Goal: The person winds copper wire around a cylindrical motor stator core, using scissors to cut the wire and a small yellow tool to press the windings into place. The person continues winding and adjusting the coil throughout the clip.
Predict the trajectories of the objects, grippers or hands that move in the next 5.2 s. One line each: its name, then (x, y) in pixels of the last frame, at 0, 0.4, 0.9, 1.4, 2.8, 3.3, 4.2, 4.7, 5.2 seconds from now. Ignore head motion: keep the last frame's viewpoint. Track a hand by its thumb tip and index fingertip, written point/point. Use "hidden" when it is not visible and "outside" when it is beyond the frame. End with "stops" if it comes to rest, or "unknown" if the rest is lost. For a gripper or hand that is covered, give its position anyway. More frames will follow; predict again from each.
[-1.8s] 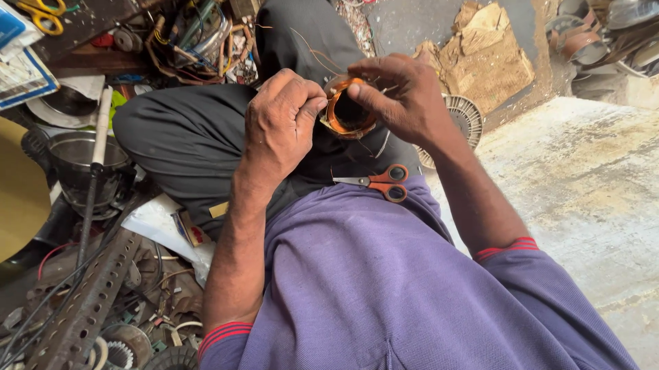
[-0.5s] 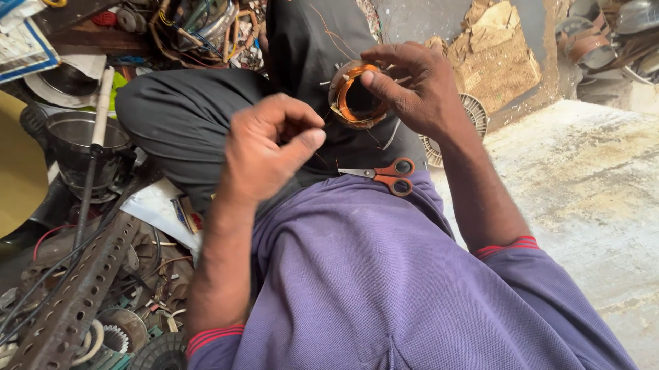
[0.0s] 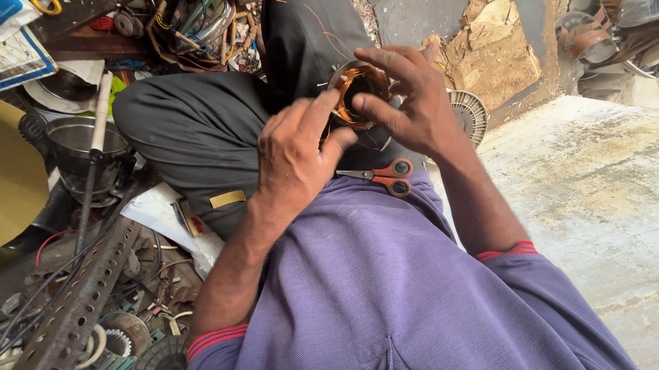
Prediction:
motor stator with copper windings: (358, 95) (361, 90) (360, 87) (360, 89) (362, 91) (353, 80) (359, 95) (342, 99) (342, 87)
small flat yellow strip: (228, 198) (228, 198) (228, 198) (228, 198) (228, 198) (228, 198) hidden hidden (301, 112)
thin copper wire strand: (328, 129) (329, 128) (329, 125) (329, 123) (259, 123) hidden hidden hidden hidden
left hand: (353, 132)/(332, 95) (329, 129)/(320, 105) (332, 126)/(324, 124) (338, 140)/(315, 106) (177, 161)/(165, 163) (239, 273)/(231, 269) (229, 209)/(227, 196) (317, 186)/(313, 176) (306, 113)/(308, 102)
right hand: (355, 102)/(359, 53) (349, 122)/(349, 83) (347, 123)/(343, 82) (346, 122)/(342, 80) (347, 126)/(344, 84) (343, 113)/(345, 72) (384, 85)/(384, 39) (358, 94)/(347, 62) (359, 109)/(368, 95)

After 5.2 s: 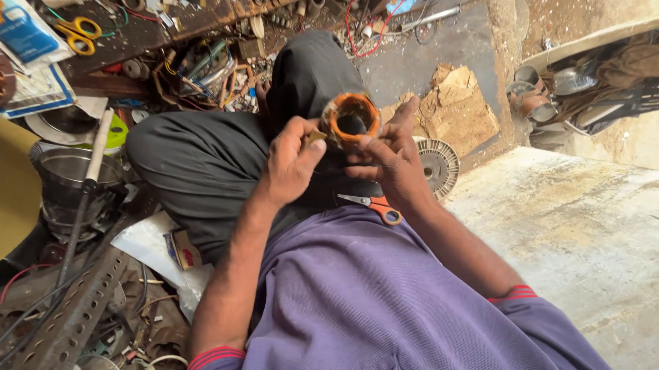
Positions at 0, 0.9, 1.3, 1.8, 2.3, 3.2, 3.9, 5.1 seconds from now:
motor stator with copper windings: (351, 120) (329, 137) (322, 133) (357, 130) (353, 140) (347, 135) (348, 130) (351, 139)
small flat yellow strip: (317, 137) (304, 159) (298, 168) (309, 162) (321, 156) (330, 143) (340, 145) (330, 133)
left hand: (320, 139)/(321, 131) (320, 131)/(323, 120) (301, 155)/(296, 143) (317, 150)/(315, 148) (324, 139)/(323, 134) (334, 134)/(323, 131) (343, 132)/(333, 132) (323, 129)/(321, 125)
right hand: (366, 139)/(371, 129) (318, 183)/(331, 104) (319, 162)/(326, 92) (370, 126)/(361, 96) (359, 146)/(345, 124) (355, 132)/(348, 120) (356, 129)/(350, 119) (365, 134)/(367, 119)

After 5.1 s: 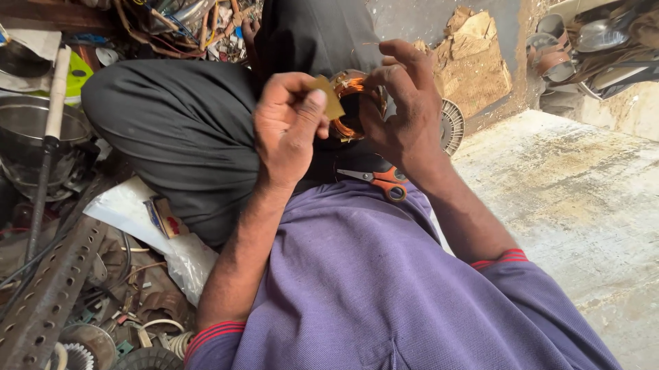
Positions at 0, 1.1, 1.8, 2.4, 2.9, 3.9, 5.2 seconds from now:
small flat yellow strip: (327, 98) (344, 88) (365, 78) (362, 90) (359, 85) (362, 88) (357, 93)
left hand: (319, 92)/(317, 87) (343, 94)/(336, 85) (356, 80)/(355, 78) (350, 92)/(347, 87) (349, 88)/(344, 85) (352, 92)/(348, 87) (351, 100)/(346, 97)
right hand: (369, 99)/(373, 80) (370, 87)/(375, 78) (371, 89)/(376, 84) (365, 101)/(381, 95) (368, 97)/(379, 86) (363, 107)/(384, 101) (368, 103)/(383, 95)

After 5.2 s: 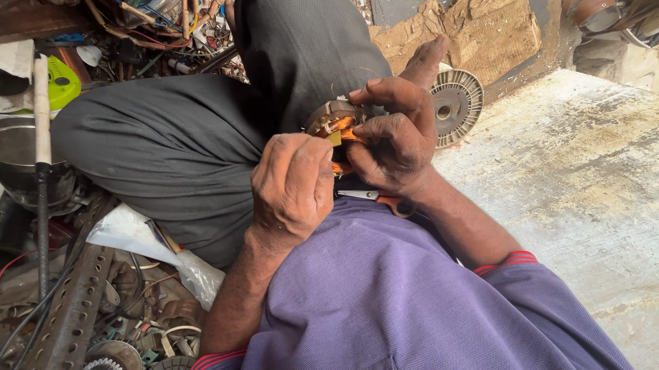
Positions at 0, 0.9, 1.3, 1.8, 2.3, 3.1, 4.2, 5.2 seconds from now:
motor stator with copper windings: (338, 135) (340, 124) (345, 122) (347, 124) (344, 125) (342, 135) (340, 130) (342, 122)
small flat yellow strip: (334, 139) hidden hidden hidden hidden (289, 138) (330, 144) (349, 128)
left hand: (328, 149)/(323, 143) (328, 137)/(322, 135) (336, 136)/(335, 135) (343, 131)/(335, 120) (345, 136)/(345, 133) (304, 151)/(308, 133) (322, 155)/(314, 142) (339, 144)/(335, 126)
right hand: (347, 150)/(367, 131) (343, 128)/(366, 123) (346, 125)/(364, 118) (345, 129)/(367, 117) (338, 128)/(359, 117) (350, 116)/(368, 124) (352, 110)/(358, 125) (343, 104)/(361, 114)

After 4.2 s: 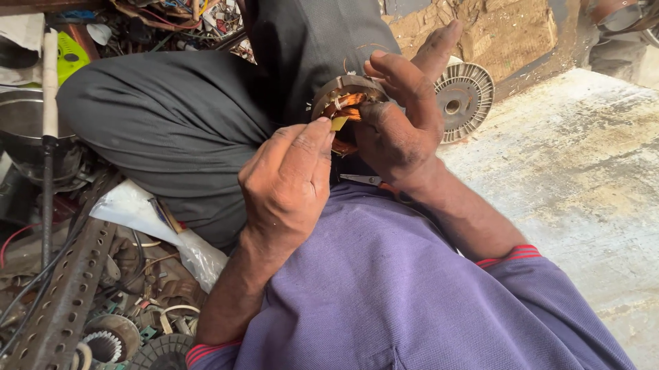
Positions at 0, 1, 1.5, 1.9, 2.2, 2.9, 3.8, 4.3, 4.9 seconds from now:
motor stator with copper windings: (348, 113) (351, 104) (348, 112) (349, 118) (348, 123) (347, 137) (348, 139) (343, 128) (351, 139)
small flat yellow strip: (338, 123) (358, 107) (352, 108) (355, 106) (343, 108) (341, 116) hidden hidden hidden
left hand: (330, 135)/(322, 120) (348, 125)/(344, 103) (331, 120)/(335, 105) (333, 116)/(338, 101) (336, 115)/(331, 95) (330, 116)/(328, 110) (329, 140)/(321, 124) (312, 126)/(318, 110) (310, 136)/(310, 118)
right hand: (361, 93)/(367, 107) (353, 86)/(370, 97) (354, 89)/(372, 102) (352, 104)/(377, 98) (346, 118)/(349, 83) (349, 122)/(346, 105) (353, 116)/(361, 106) (310, 163)/(317, 66) (416, 72)/(386, 44)

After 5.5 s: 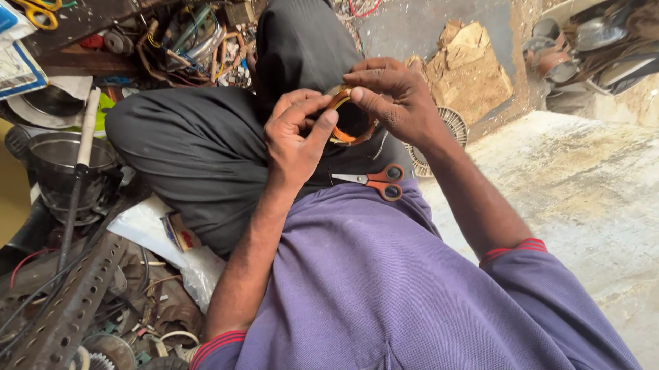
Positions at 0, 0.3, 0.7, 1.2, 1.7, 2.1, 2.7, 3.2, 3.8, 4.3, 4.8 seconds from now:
left hand: (332, 112)/(329, 98) (336, 104)/(331, 99) (331, 103)/(326, 104) (335, 102)/(330, 104) (328, 109)/(326, 106) (309, 147)/(301, 134) (377, 173)/(361, 95) (359, 157)/(348, 132) (353, 161)/(346, 136) (313, 106)/(314, 95) (327, 64)/(320, 66)
right hand: (354, 93)/(348, 81) (348, 95)/(345, 89) (345, 93)/(344, 89) (343, 98)/(342, 95) (340, 98)/(342, 98) (392, 97)/(391, 89) (397, 147)/(399, 131) (350, 121)/(343, 79) (355, 110)/(343, 86) (377, 107)/(365, 99) (395, 88)/(396, 82)

